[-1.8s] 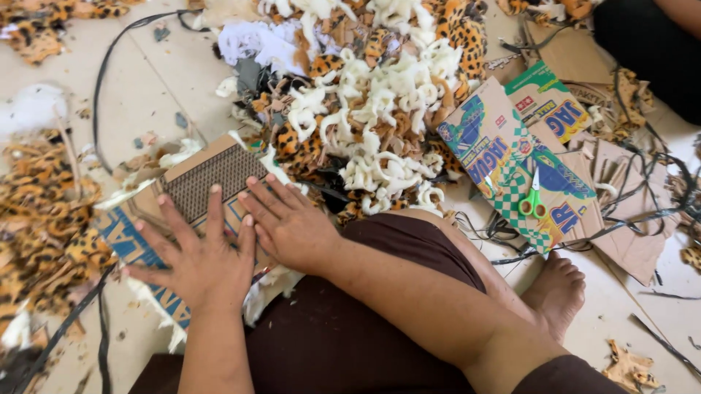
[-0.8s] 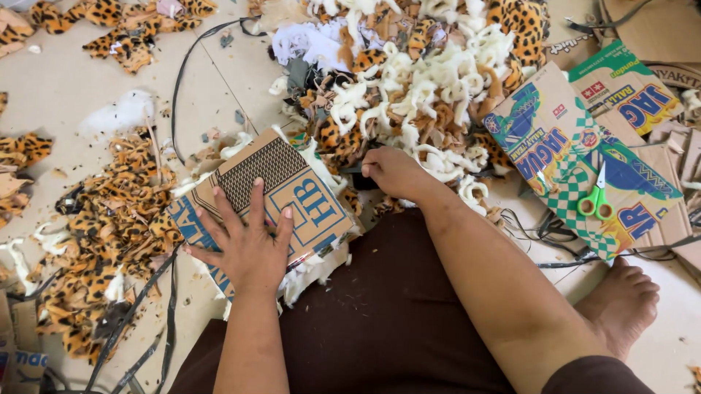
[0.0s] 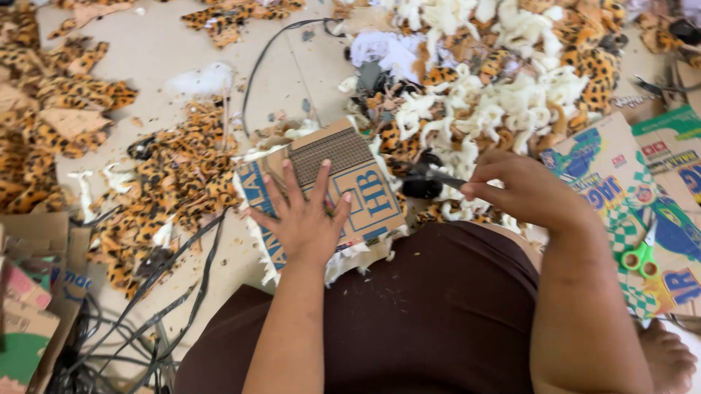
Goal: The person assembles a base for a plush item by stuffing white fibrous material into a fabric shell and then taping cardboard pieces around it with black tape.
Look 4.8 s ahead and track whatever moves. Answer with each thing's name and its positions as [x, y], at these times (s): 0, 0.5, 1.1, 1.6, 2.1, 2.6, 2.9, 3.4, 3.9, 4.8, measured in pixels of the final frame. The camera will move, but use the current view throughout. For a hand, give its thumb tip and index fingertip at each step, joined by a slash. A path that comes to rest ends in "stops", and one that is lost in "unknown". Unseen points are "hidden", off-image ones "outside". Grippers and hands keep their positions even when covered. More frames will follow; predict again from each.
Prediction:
cardboard-covered bundle of fabric and stuffing: [320, 195] [311, 205] [311, 198] [314, 199] [310, 201] [310, 204] [307, 204] [303, 205] [306, 206] [309, 201]
black plastic strap: [449, 181] [300, 171] [271, 185] [252, 202] [298, 178] [300, 179] [310, 167] [288, 190] [304, 191] [309, 190]
left hand: [347, 197]/[327, 164] [343, 204]/[328, 180] [235, 249]/[244, 251] [178, 272]/[193, 257] [301, 183]/[307, 180] [295, 195]/[289, 191] [282, 176]/[286, 178] [325, 199]/[322, 204] [308, 180]/[318, 185] [312, 182]/[320, 180]
right hand: [462, 187]/[465, 194] [308, 169]/[304, 171] [305, 176]/[308, 177] [299, 183]/[303, 177] [313, 186]/[296, 169] [302, 172]/[298, 167] [313, 168]/[309, 176] [288, 194]/[280, 194] [339, 174]/[319, 155] [335, 173]/[333, 161]

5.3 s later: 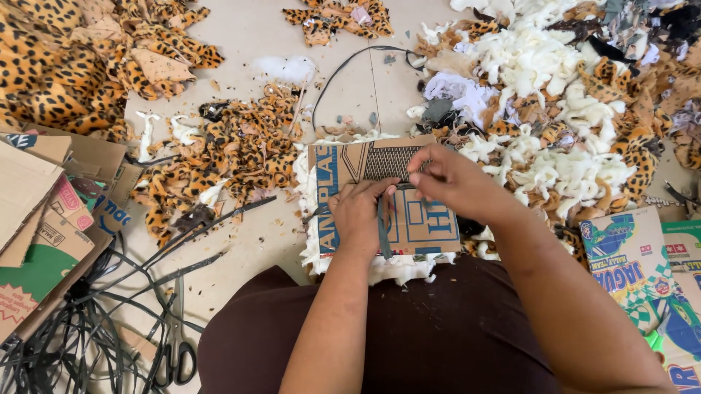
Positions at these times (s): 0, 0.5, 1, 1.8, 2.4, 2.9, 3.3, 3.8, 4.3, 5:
left hand: [394, 185]/[395, 184] [393, 189]/[398, 186] [364, 197]/[362, 183] [378, 180]/[375, 176] [379, 189]/[383, 206] [376, 194]/[377, 196] [388, 194]/[380, 198] [390, 197]/[385, 201] [387, 203]/[385, 198] [382, 202]/[377, 199]
right hand: [419, 179]/[411, 167] [410, 165]/[409, 172] [453, 148]/[434, 155] [381, 201]/[380, 188] [430, 163]/[406, 184] [397, 200]/[394, 189] [440, 174]/[406, 192] [396, 183]/[382, 158] [393, 191]/[396, 183] [394, 209]/[390, 203]

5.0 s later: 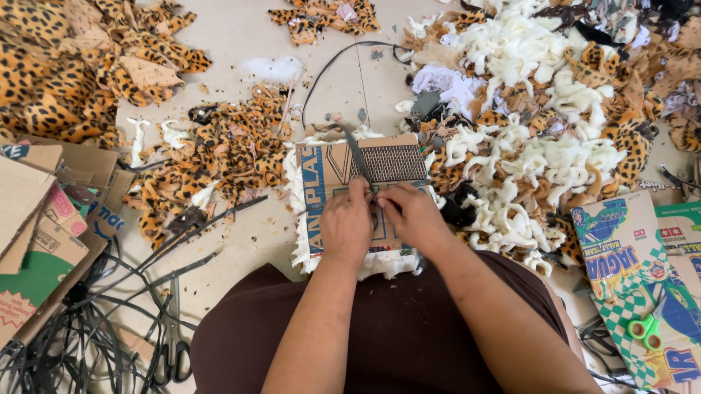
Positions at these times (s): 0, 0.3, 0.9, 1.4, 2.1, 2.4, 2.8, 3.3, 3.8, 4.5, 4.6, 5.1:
cardboard-covered bundle of fabric and stuffing: [364, 199] [361, 199] [366, 200] [364, 194] [360, 173] [364, 171] [363, 171] [365, 170] [356, 167] [325, 177] [323, 177] [328, 180]
black plastic strap: [372, 190] [376, 197] [381, 194] [367, 171] stops
black plastic strap: [324, 67] [324, 67] [324, 67] [324, 67] [324, 67] [325, 62] [341, 262] [365, 224] [362, 202] [361, 197] [355, 214] [359, 218]
left hand: [369, 194]/[364, 191] [379, 207]/[372, 205] [351, 213]/[348, 215] [302, 256]/[296, 259] [357, 279]/[357, 282] [329, 271]/[330, 276] [343, 248]/[349, 249] [343, 228]/[356, 210] [349, 215]/[362, 217] [321, 194]/[324, 175] [318, 200]/[323, 176] [313, 202]/[324, 178]
right hand: [381, 201]/[378, 195] [385, 197]/[376, 197] [420, 179]/[419, 178] [382, 241]/[377, 201] [364, 217]/[371, 179] [368, 219]/[375, 178] [363, 217]/[368, 178] [379, 202]/[364, 212] [398, 108]/[384, 93] [378, 123]/[377, 127] [364, 120]/[370, 129] [405, 141]/[412, 144]

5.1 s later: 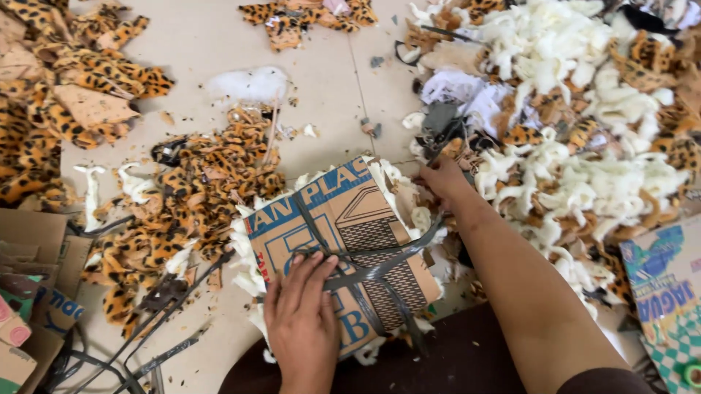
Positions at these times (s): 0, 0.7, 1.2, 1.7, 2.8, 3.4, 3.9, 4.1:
cardboard-covered bundle of fabric and stuffing: [337, 257] [357, 278] [350, 270] [366, 274] [378, 310] [386, 313] stops
black plastic strap: [372, 271] [248, 286] [466, 223] [472, 223] [383, 292] [386, 304] [417, 304] [403, 307]
left hand: [321, 290]/[332, 260] [280, 295]/[285, 270] [253, 288]/[257, 278] [278, 296]/[272, 284] [400, 317]/[405, 278] [411, 322]/[381, 263] [420, 327]/[395, 298] [393, 322]/[368, 290]
right hand: [419, 168]/[426, 170] [447, 214]/[453, 223] [445, 225]/[441, 224] [426, 231]/[427, 238] [405, 295]/[398, 270] [387, 303]/[376, 285] [424, 262]/[417, 294] [437, 278]/[424, 313]

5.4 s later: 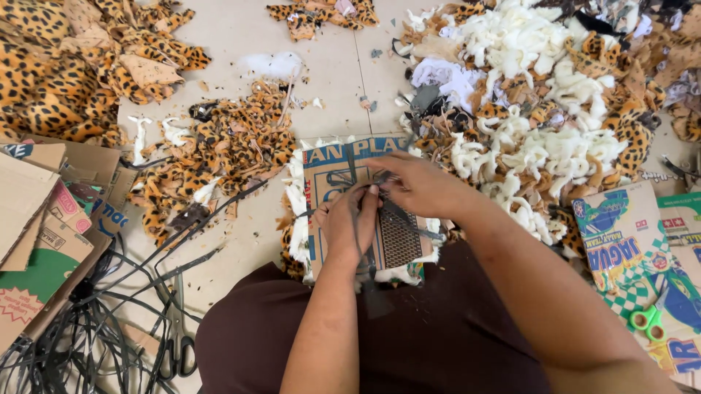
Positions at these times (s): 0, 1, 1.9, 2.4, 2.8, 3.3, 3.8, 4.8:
black plastic strap: [376, 188] [381, 190] [385, 185] [394, 191] [390, 191] [354, 196] [389, 185] [393, 168]
left hand: [374, 190]/[379, 202] [372, 188]/[387, 191] [365, 184]/[380, 187] [328, 196]/[339, 195] [328, 188]/[345, 188] [333, 177]/[351, 182] [380, 188]/[385, 191] [386, 188]/[382, 195]
right hand: [386, 182]/[366, 163] [401, 190]/[396, 175] [420, 155]/[396, 165] [450, 139]/[433, 159] [410, 181]/[410, 180] [366, 197]/[363, 186] [391, 160]/[376, 180] [412, 132]/[377, 128]

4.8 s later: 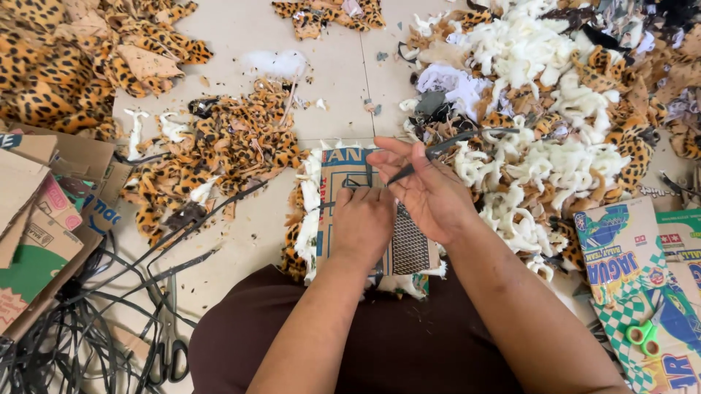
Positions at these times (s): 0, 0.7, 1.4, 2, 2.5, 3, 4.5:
cardboard-covered bundle of fabric and stuffing: [370, 213] [371, 218] [374, 215] [372, 218] [371, 218] [370, 220] [376, 188]
black plastic strap: [399, 177] [403, 205] [408, 205] [414, 218] [404, 211] [414, 192] [414, 192]
left hand: [390, 198]/[386, 205] [386, 200]/[381, 208] [385, 207]/[385, 203] [393, 221]/[385, 214] [361, 221]/[357, 219] [323, 191]/[310, 207] [371, 222]/[316, 210]
right hand: [423, 143]/[385, 137] [389, 202]/[391, 195] [395, 206]/[389, 197] [397, 211]/[390, 210] [408, 206]/[409, 199] [414, 194]/[426, 199] [428, 186]/[415, 198]

